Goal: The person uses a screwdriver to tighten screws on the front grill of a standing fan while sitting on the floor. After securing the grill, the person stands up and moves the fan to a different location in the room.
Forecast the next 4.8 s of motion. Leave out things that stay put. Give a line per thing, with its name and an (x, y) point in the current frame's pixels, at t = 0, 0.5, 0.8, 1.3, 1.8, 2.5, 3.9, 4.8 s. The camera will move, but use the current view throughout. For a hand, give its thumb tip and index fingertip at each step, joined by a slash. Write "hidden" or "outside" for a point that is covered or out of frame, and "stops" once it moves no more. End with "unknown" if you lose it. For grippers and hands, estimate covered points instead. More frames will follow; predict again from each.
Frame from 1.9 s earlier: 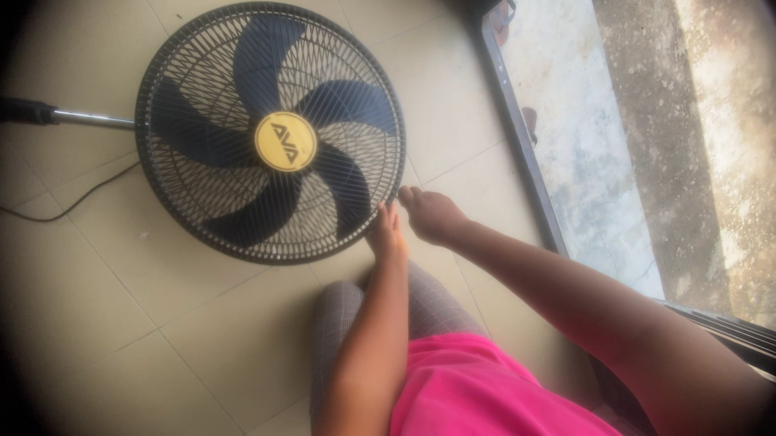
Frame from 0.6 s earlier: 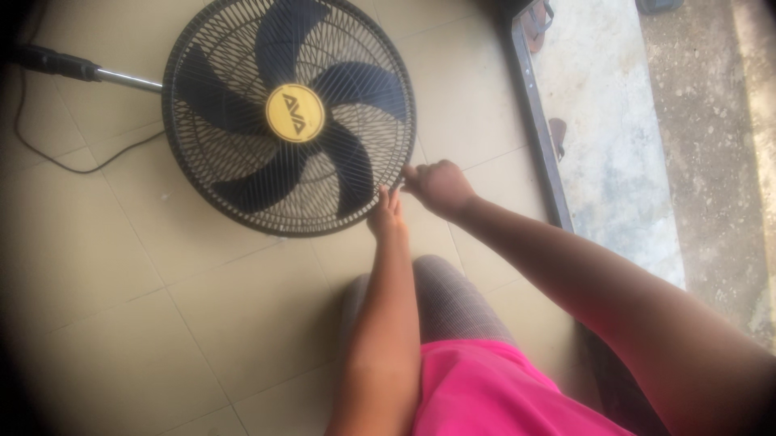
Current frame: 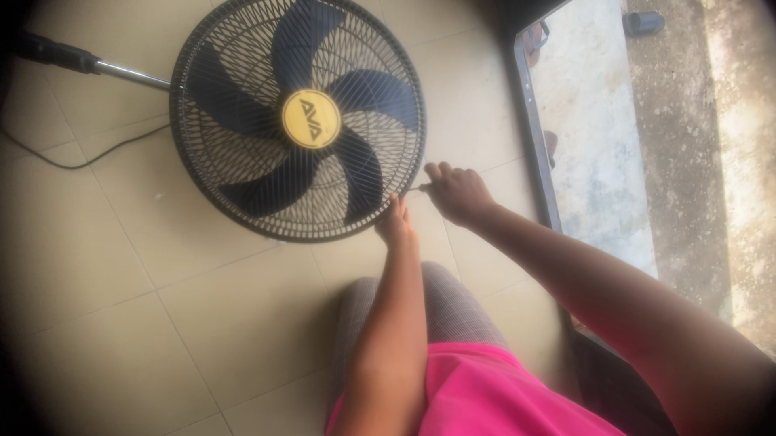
right hand: (423, 186)/(430, 178) (415, 203)/(413, 189) (416, 193)/(424, 185) (419, 199)/(424, 190) (410, 189)/(431, 182) (421, 183)/(419, 176) (418, 195)/(428, 187) (424, 191)/(432, 188)

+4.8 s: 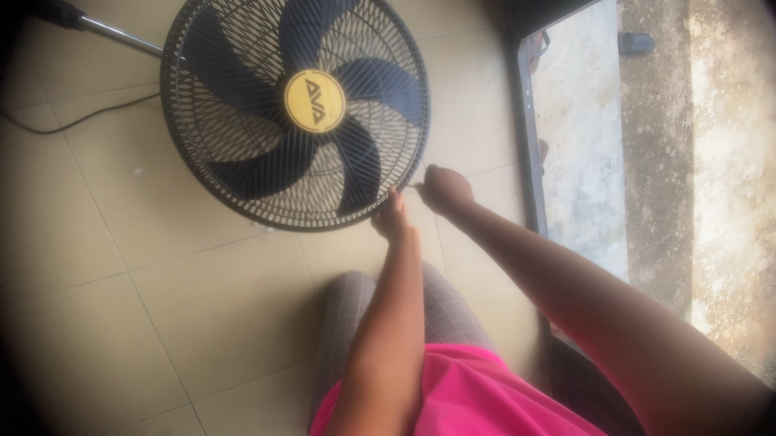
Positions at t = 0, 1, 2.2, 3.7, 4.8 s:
black-handled screwdriver: (418, 185) (433, 184) (549, 63) (309, 24) (382, 128)
left hand: (391, 190)/(389, 192) (390, 191)/(389, 197) (128, 64)/(208, 47) outside (328, 83)/(343, 88)
right hand: (424, 187)/(431, 185) (437, 183)/(442, 195) (557, 48)/(529, 47) (312, 22)/(302, 21) (349, 127)/(356, 116)

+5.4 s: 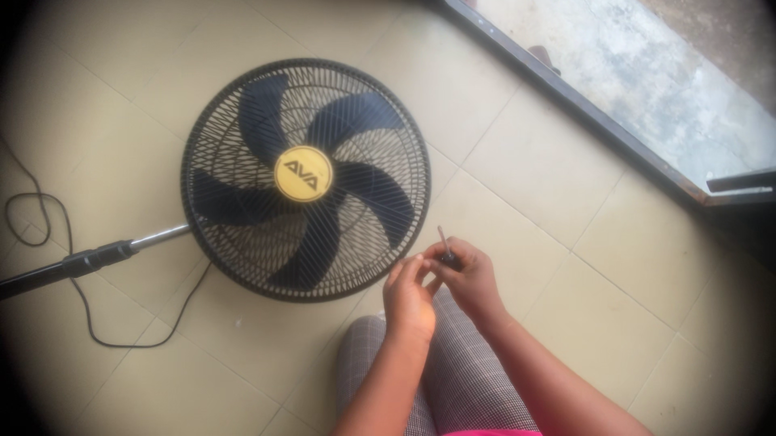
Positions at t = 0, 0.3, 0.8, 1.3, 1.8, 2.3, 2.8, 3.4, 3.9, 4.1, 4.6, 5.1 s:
black-handled screwdriver: (447, 252) (475, 273) (438, 254) (396, 279) (398, 279) (395, 277) (395, 279) (395, 297) (387, 298) (387, 297) (381, 296) (375, 297)
left hand: (417, 258)/(422, 253) (441, 280)/(445, 277) (395, 280)/(390, 272) (365, 288)/(369, 280) (369, 289)/(369, 282) (368, 289)/(370, 280) (371, 288)/(370, 279) (365, 291)/(369, 284) stops
right hand: (429, 263)/(429, 258) (453, 281)/(453, 278) (419, 264)/(422, 260) (379, 289)/(381, 285) (379, 287)/(382, 282) (377, 286)/(381, 284) (376, 288)/(380, 285) (398, 307)/(391, 283) (391, 301)/(390, 295) (391, 301)/(389, 294) (383, 298)/(386, 300) (383, 297)/(382, 292)

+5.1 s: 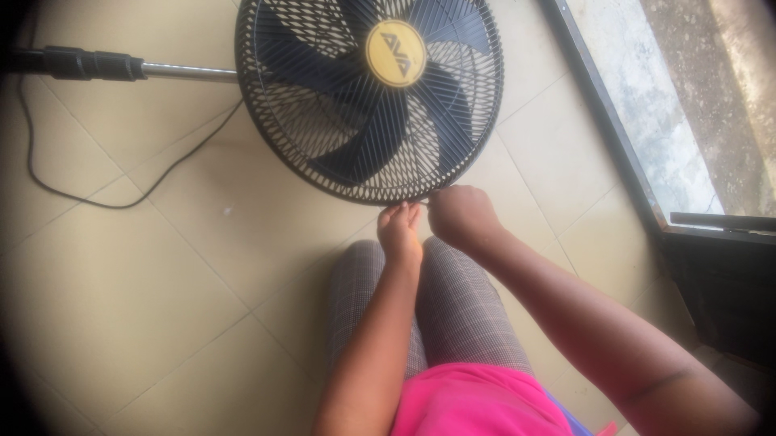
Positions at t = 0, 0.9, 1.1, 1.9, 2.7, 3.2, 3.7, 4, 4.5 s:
right hand: (444, 206)/(436, 204) (440, 205)/(429, 195) (439, 200)/(441, 195) (424, 197)/(431, 190) (427, 192)/(441, 188) (424, 197)/(426, 186) (422, 203)/(446, 200) (426, 196)/(440, 191) (429, 196)/(448, 192)

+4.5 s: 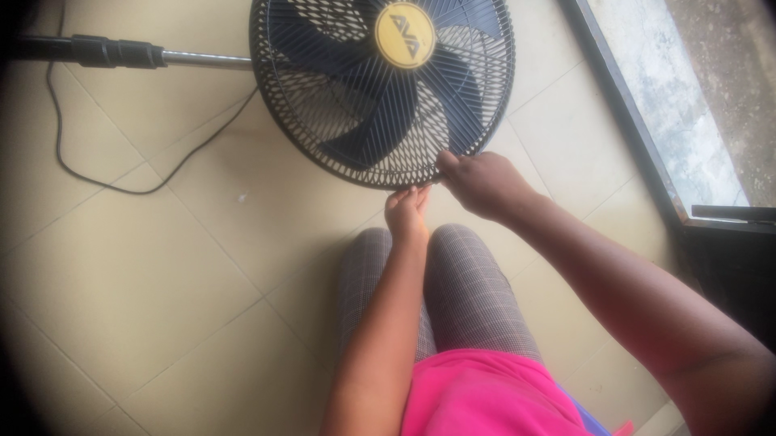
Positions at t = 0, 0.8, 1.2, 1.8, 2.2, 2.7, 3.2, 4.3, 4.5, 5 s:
right hand: (437, 176)/(455, 173) (435, 178)/(452, 174) (430, 188)/(453, 183) (451, 192)/(444, 183) (438, 184)/(454, 184) (437, 192)/(444, 185) (439, 188)/(463, 189) (443, 185)/(447, 183) (443, 194)/(446, 193) (446, 189)/(451, 183)

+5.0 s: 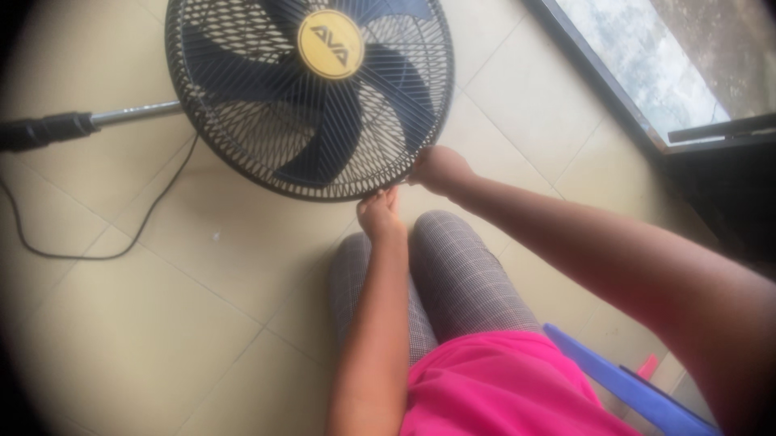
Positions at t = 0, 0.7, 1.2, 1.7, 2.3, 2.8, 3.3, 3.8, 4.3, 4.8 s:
black-handled screwdriver: (410, 180) hidden hidden hidden (415, 186) (472, 166) (468, 142) (549, 30) outside outside
left hand: (379, 192)/(378, 189) (377, 192)/(380, 189) (388, 192)/(383, 190) (379, 190)/(386, 184) (378, 193)/(376, 192) (375, 195)/(376, 191) (420, 181)/(424, 182) (460, 52)/(462, 56) (357, 7)/outside unknown
right hand: (410, 181)/(415, 173) (395, 179)/(399, 172) (400, 202)/(403, 196) (396, 187)/(400, 193) (415, 186)/(424, 185) (474, 166)/(467, 162) (469, 142)/(464, 135) (541, 33)/(521, 34) outside outside

